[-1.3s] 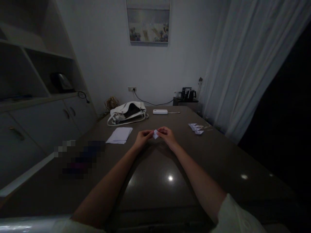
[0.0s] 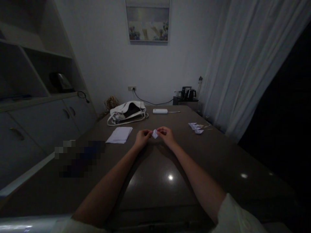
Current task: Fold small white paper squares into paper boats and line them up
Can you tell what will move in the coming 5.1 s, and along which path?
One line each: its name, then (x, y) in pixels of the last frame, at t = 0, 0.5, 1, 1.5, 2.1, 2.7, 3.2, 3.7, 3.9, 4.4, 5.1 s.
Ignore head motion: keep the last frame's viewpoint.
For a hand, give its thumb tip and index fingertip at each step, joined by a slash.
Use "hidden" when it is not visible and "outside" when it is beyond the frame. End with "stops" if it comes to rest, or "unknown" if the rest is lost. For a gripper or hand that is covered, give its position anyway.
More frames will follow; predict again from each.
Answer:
left hand: (154, 132)/(153, 134) (154, 131)/(153, 134) (154, 130)/(153, 134) (155, 132)/(155, 135) (155, 132)/(154, 136) (157, 136)/(158, 130) (157, 137)/(158, 131) (156, 136)/(157, 132) (157, 135)/(158, 132) (157, 133)/(158, 132) (155, 131)/(156, 134)

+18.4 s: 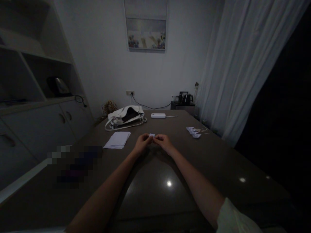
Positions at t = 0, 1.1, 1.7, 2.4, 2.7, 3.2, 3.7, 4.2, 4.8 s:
right hand: (153, 139)/(154, 141) (154, 139)/(154, 139) (154, 139)/(155, 140) (157, 135)/(158, 135) stops

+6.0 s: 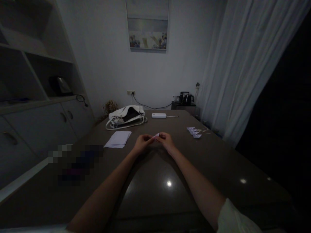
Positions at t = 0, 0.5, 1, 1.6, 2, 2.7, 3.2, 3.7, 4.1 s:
right hand: (155, 136)/(156, 137) (157, 134)/(157, 136) (157, 135)/(157, 136) (156, 135)/(158, 138) (160, 131)/(158, 137) (155, 137)/(155, 139) (152, 141)/(154, 144) (155, 137)/(154, 138) (155, 137)/(154, 138)

